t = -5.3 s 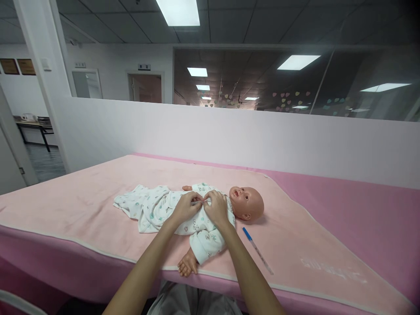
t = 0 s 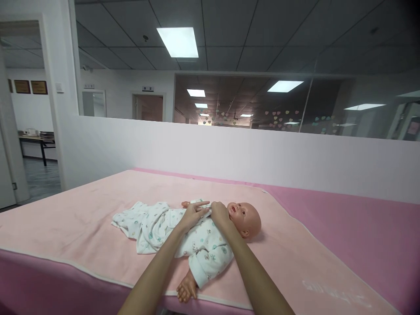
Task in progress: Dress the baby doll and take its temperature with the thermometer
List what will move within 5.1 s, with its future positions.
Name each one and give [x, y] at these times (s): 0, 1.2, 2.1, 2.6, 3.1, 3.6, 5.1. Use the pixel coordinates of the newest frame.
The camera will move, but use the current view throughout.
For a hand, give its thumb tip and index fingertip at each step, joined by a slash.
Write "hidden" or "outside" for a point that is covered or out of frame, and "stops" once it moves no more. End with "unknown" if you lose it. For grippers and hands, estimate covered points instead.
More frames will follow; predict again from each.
left hand: [210, 207]/[210, 202] [202, 205]/[196, 209] [200, 206]/[195, 209] [200, 206]/[194, 208] [198, 206]/[194, 208] [198, 203]/[194, 209] [201, 205]/[195, 209]
right hand: [211, 210]/[213, 210] [222, 215]/[217, 217] [251, 208]/[247, 204] [251, 208]/[245, 204] [251, 209]/[246, 207] stops

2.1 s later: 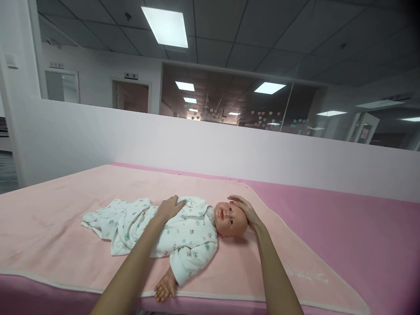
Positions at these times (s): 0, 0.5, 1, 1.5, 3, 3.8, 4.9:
left hand: [184, 201]/[179, 205] [184, 201]/[179, 204] [182, 202]/[179, 204] [183, 198]/[179, 205] [185, 201]/[179, 205] [183, 201]/[178, 205] [180, 196]/[179, 193]

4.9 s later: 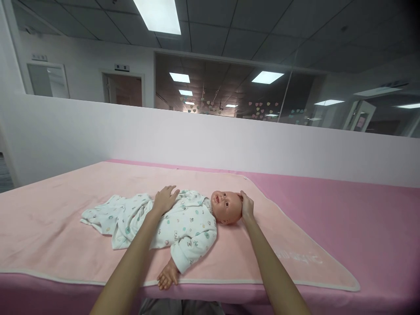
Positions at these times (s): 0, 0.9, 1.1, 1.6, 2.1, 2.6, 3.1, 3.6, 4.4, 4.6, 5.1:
clear pen-like thermometer with blue cap: hidden hidden hidden [211, 191] [199, 188] [195, 190] [196, 191] [197, 191] [246, 246] stops
left hand: [180, 190]/[178, 187] [189, 191]/[192, 194] [190, 192]/[193, 195] [197, 205]/[199, 206] [187, 190]/[188, 186] [182, 188]/[182, 187] [183, 189]/[184, 188] [184, 189]/[187, 189] [199, 202]/[203, 205] stops
right hand: [241, 192]/[235, 195] [199, 201]/[194, 199] [199, 198]/[196, 199] [223, 183]/[220, 180] unknown

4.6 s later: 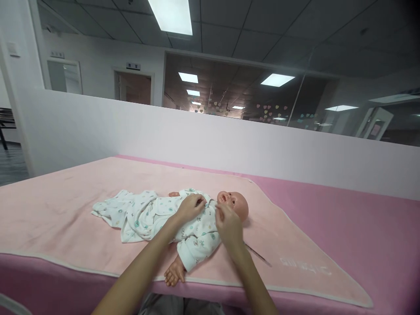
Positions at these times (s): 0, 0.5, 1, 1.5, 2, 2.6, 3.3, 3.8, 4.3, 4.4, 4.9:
right hand: [222, 212]/[217, 209] [212, 213]/[207, 203] [211, 207]/[208, 204] [211, 207]/[207, 205] [213, 205]/[208, 202] [211, 206]/[207, 205] stops

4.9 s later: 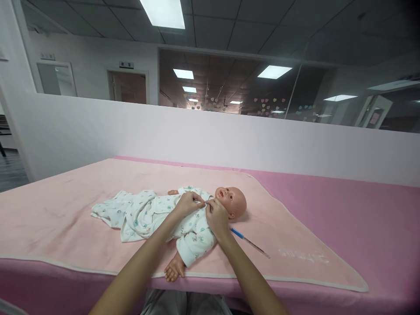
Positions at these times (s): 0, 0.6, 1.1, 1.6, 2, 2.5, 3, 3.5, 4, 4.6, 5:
left hand: [204, 203]/[205, 203] [193, 206]/[194, 204] [192, 200]/[192, 198] [191, 197]/[187, 200] [191, 196]/[188, 202] [191, 208]/[192, 202] [189, 207]/[192, 192] [189, 205]/[191, 205] [187, 209]/[191, 204] [174, 215]/[177, 208] [172, 213]/[177, 209]
right hand: [210, 205]/[204, 203] [198, 200]/[192, 201] [196, 203]/[192, 201] [196, 204]/[190, 204] [195, 205]/[192, 204] [195, 202]/[193, 204] [195, 203]/[192, 204] [195, 203]/[192, 204] [193, 206]/[190, 203] [182, 208]/[183, 208] [183, 206]/[183, 207]

